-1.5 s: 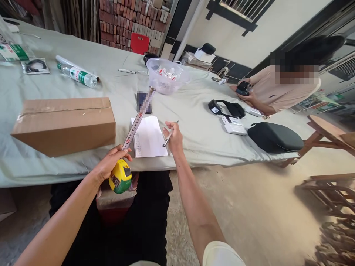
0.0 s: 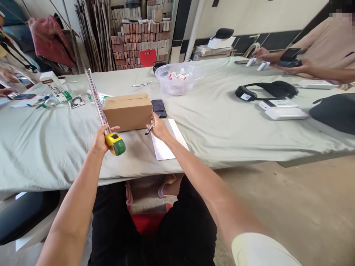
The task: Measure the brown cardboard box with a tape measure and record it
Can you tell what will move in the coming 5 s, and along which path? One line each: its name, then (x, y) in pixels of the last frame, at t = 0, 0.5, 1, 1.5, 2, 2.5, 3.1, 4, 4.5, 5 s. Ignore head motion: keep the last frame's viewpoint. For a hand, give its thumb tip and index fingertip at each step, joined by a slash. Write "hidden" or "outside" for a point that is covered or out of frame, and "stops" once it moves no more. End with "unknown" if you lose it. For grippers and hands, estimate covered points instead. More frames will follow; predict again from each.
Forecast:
yellow and green tape measure: (115, 143) (135, 163) (144, 154) (145, 154) (144, 155) (142, 160) (135, 196) (140, 182) (141, 183) (142, 185)
brown cardboard box: (128, 112) (127, 112) (127, 112) (127, 112) (127, 112) (127, 112) (123, 119) stops
silver and black pen: (150, 128) (184, 124) (173, 121) (175, 126) (175, 119) (173, 104) (152, 119) stops
left hand: (111, 126)/(109, 126) (135, 141)/(137, 145) (150, 135)/(150, 141) (150, 138)/(150, 141) (150, 137)/(150, 142) (147, 139)/(148, 145) (133, 165)/(136, 171) (138, 158)/(138, 163) stops
right hand: (146, 124)/(148, 113) (175, 114)/(167, 117) (160, 120)/(159, 122) (164, 121)/(164, 121) (160, 119)/(161, 117) (160, 99)/(162, 100) (140, 115)/(148, 106) stops

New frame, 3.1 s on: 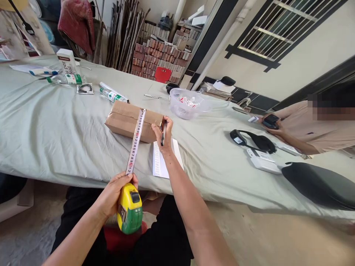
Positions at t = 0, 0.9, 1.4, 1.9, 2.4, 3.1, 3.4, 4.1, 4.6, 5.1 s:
yellow and green tape measure: (130, 209) (135, 194) (136, 196) (137, 198) (127, 190) (66, 154) (75, 148) (80, 140) (76, 150) (80, 210)
silver and black pen: (164, 133) (165, 132) (163, 135) (163, 134) (164, 128) (164, 122) (163, 122) (164, 124) (164, 125) (162, 121)
left hand: (135, 175)/(135, 182) (140, 168)/(137, 173) (141, 168)/(138, 172) (141, 170)/(138, 174) (135, 164)/(133, 168) (97, 146)/(102, 133) (102, 139)/(105, 127) (100, 131)/(106, 127) (102, 144)/(100, 144) (101, 180)/(100, 180)
right hand: (154, 125)/(162, 120) (155, 123)/(162, 118) (153, 126)/(162, 119) (153, 126)/(161, 119) (160, 120)/(161, 116) (155, 116)/(156, 116) (156, 118)/(155, 116) (154, 118)/(155, 118) (155, 118)/(156, 118) (152, 117)/(153, 120)

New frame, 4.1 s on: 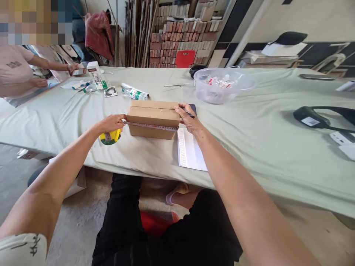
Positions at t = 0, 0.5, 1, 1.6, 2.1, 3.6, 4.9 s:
yellow and green tape measure: (110, 135) (108, 144) (116, 190) (149, 170) (155, 164) (173, 168) (178, 159)
brown cardboard box: (154, 120) (153, 120) (150, 120) (153, 112) (153, 109) (143, 118) (143, 118)
silver and black pen: (187, 112) (187, 113) (185, 110) (187, 98) (188, 97) (212, 130) (207, 128)
left hand: (125, 126)/(130, 123) (128, 137)/(126, 138) (129, 167)/(129, 168) (155, 148)/(152, 149) (160, 143)/(158, 144) (180, 148)/(178, 149) (183, 142)/(181, 142)
right hand: (175, 108)/(176, 107) (176, 107)/(177, 107) (172, 106)/(174, 110) (176, 97)/(177, 102) (175, 99)/(178, 101) (196, 124)/(191, 126) (192, 130)/(190, 131)

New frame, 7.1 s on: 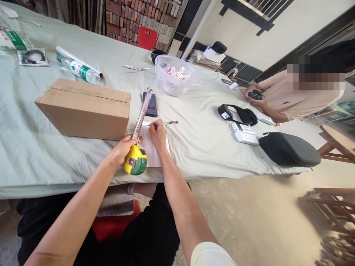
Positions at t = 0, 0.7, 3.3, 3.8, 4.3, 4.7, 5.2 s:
yellow and green tape measure: (135, 160) (135, 160) (136, 159) (135, 160) (132, 163) (113, 203) (85, 230)
silver and black pen: (165, 123) (168, 124) hidden hidden hidden (206, 146) (135, 111)
left hand: (140, 141)/(139, 140) (141, 140)/(138, 140) (143, 141)/(143, 138) (143, 141)/(142, 139) (138, 144)/(140, 142) (124, 172)/(129, 170) (92, 187)/(92, 186)

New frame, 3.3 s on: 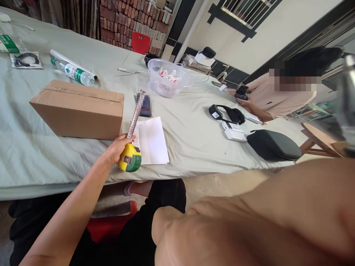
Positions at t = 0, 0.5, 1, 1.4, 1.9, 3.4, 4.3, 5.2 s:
yellow and green tape measure: (130, 157) (130, 158) (127, 161) (108, 198) (80, 224) (96, 232) (23, 243) outside
brown cardboard box: (80, 110) (80, 110) (80, 110) (80, 110) (80, 110) (80, 120) hidden (82, 120)
silver and black pen: hidden hidden hidden (191, 139) (128, 111) (125, 137) hidden (128, 112)
left hand: (137, 140)/(137, 137) (137, 140)/(136, 138) (132, 142)/(134, 140) (118, 168)/(124, 167) (87, 182)/(87, 182) (99, 190)/(98, 189) (60, 196)/(59, 206) (30, 154)/(44, 143)

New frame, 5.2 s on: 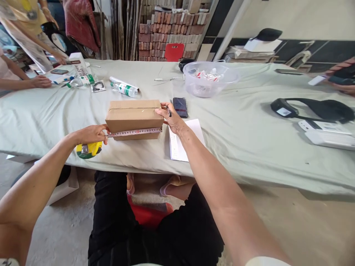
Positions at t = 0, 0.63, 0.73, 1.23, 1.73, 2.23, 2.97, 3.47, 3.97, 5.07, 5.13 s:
yellow and green tape measure: (89, 148) (90, 147) (90, 149) (88, 155) (100, 149) (102, 155) (103, 162) (135, 188) (142, 188) (140, 170) (141, 167)
silver and black pen: (169, 112) (169, 112) (169, 112) (170, 105) hidden hidden (169, 107) (162, 109) (162, 110) (168, 111) (176, 110)
left hand: (107, 140)/(112, 135) (106, 140)/(112, 138) (106, 142)/(112, 139) (106, 144)/(107, 139) (111, 133)/(109, 128) (110, 135)/(109, 130) (110, 141)/(108, 131) (139, 160)/(140, 159) (143, 163)/(144, 157) (138, 149)/(139, 143) (139, 147)/(140, 142)
right hand: (156, 110)/(161, 106) (156, 111)/(161, 108) (156, 111)/(161, 108) (155, 108)/(161, 109) (162, 96)/(165, 98) (164, 93)/(165, 99) (157, 107)/(159, 99) (154, 104)/(155, 107) (153, 104)/(156, 108) (163, 101)/(161, 109) (171, 101)/(166, 107)

